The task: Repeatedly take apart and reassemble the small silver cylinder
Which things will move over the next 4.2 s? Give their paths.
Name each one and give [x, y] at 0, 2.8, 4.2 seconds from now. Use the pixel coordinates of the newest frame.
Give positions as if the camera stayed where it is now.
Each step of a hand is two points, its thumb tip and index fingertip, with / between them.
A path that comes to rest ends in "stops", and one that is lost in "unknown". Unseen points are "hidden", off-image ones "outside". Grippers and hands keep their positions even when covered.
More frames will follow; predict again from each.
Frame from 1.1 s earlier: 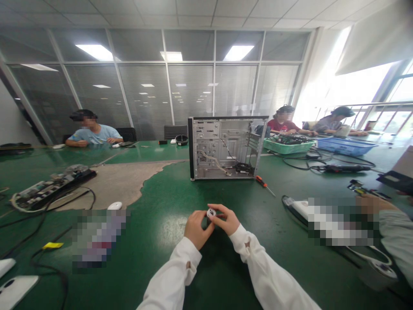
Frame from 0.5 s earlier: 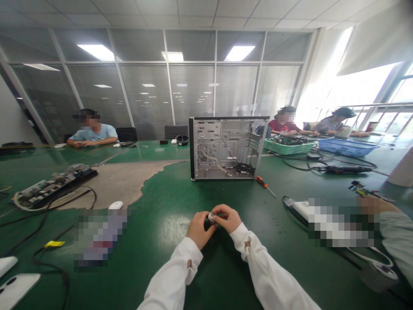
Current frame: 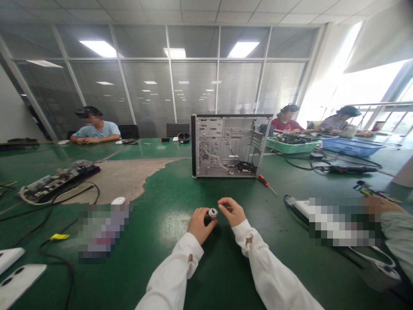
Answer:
small silver cylinder: [212, 215] [202, 209] [202, 210]
tiny black cap: [219, 204] [221, 214] [221, 214]
left hand: [214, 222]/[214, 214] [200, 217]/[201, 209] [200, 217]/[201, 209]

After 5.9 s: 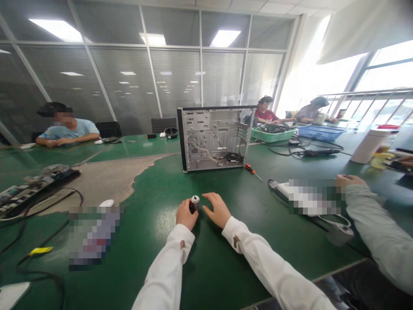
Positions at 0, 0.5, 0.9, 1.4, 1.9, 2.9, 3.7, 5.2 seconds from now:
small silver cylinder: [194, 203] [221, 212] [293, 210] [295, 215] stops
small silver cylinder: [339, 234] [339, 234] [339, 234] [339, 234] [339, 234] hidden [341, 227] [202, 202]
left hand: [195, 210]/[194, 201] [194, 210]/[195, 199] [195, 209]/[196, 199] [195, 209]/[196, 199] [195, 208]/[196, 199] [195, 215]/[196, 205] [196, 214]/[197, 204] [203, 211]/[201, 205]
right hand: [206, 206]/[202, 197] [221, 218]/[219, 206] [290, 211]/[294, 204] [214, 209]/[207, 202] [267, 202]/[265, 199] [301, 204]/[300, 204] [329, 226]/[346, 213] [209, 210]/[201, 197]

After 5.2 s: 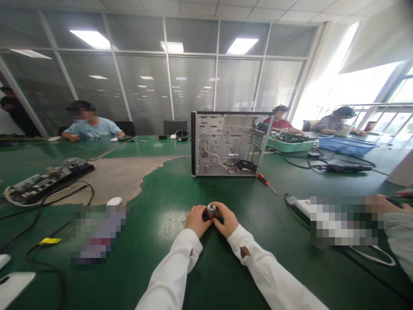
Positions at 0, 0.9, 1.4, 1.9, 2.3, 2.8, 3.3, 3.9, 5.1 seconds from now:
left hand: [211, 221]/[209, 213] [211, 218]/[210, 210] [209, 214]/[212, 211] [210, 213]/[211, 213] [216, 218]/[212, 214] [209, 212]/[212, 210] [207, 211]/[212, 205] [209, 212]/[212, 208] [211, 217]/[212, 209]
right hand: [218, 221]/[211, 205] [215, 227]/[216, 202] [213, 227]/[216, 203] [213, 229]/[216, 209] [212, 229]/[215, 207] [212, 231]/[214, 205] [212, 231]/[214, 206] [213, 224]/[216, 209] [218, 221]/[217, 201]

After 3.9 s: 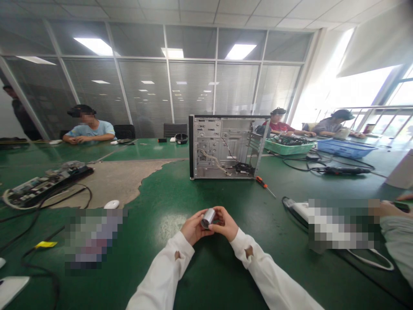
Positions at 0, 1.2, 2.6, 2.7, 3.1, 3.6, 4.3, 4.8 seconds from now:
small silver cylinder: [208, 218] [208, 216] [208, 217] [209, 217] [211, 219] [199, 212] stops
left hand: [206, 215]/[209, 211] [208, 220]/[208, 212] [212, 224]/[209, 216] [213, 225]/[212, 216] [215, 228]/[215, 216] [202, 216]/[201, 208] [194, 220]/[199, 207] [194, 220]/[199, 207]
right hand: [210, 228]/[213, 212] [214, 225]/[213, 203] [215, 218]/[210, 213] [215, 218]/[210, 214] [217, 214]/[213, 213] [217, 217]/[216, 217] [227, 224]/[217, 212] [226, 224]/[217, 212]

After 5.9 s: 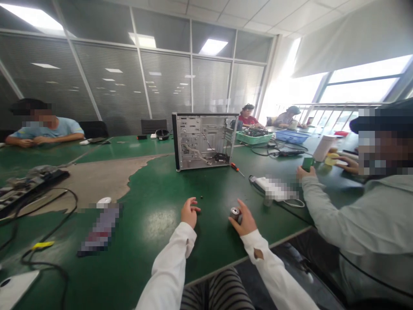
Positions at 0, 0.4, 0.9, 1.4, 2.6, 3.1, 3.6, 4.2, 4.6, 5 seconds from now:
small silver cylinder: [268, 200] [268, 200] [268, 200] [268, 200] [268, 200] [268, 200] [267, 197] [196, 196] [188, 198] [187, 198]
small silver cylinder: [236, 214] [276, 209] [272, 206] stops
left hand: [193, 212]/[196, 200] [192, 211]/[194, 199] [191, 210]/[193, 199] [186, 202]/[188, 193] [185, 202]/[186, 193] [186, 202]/[186, 193] [186, 202]/[186, 193] [184, 202]/[184, 193] [190, 205]/[189, 193] [191, 204]/[189, 195]
right hand: [232, 218]/[238, 201] [274, 215]/[290, 206] [216, 213]/[207, 199] [219, 207]/[215, 207] [279, 198]/[281, 199] [275, 199]/[277, 200] [264, 189]/[265, 189] [198, 199]/[194, 190] [195, 203]/[195, 186] [196, 207]/[188, 194]

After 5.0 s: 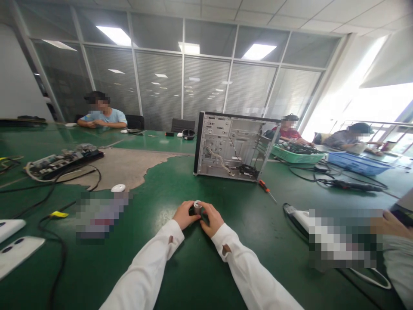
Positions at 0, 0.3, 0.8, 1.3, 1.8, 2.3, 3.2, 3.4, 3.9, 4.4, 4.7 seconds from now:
left hand: [200, 218]/[200, 205] [200, 217]/[201, 206] [200, 211]/[202, 204] [200, 204]/[204, 204] [204, 215]/[207, 202] [207, 217]/[208, 207] [199, 207]/[195, 200] [198, 208]/[195, 202] [199, 213]/[197, 207] [203, 213]/[200, 206] [203, 216]/[201, 206]
right hand: [205, 223]/[198, 204] [203, 222]/[198, 203] [199, 226]/[203, 204] [199, 222]/[202, 209] [203, 214]/[204, 211] [209, 204]/[200, 212] [214, 202]/[204, 209] [214, 203]/[207, 205] [212, 207]/[209, 201] [206, 213]/[206, 201] [206, 212]/[208, 203]

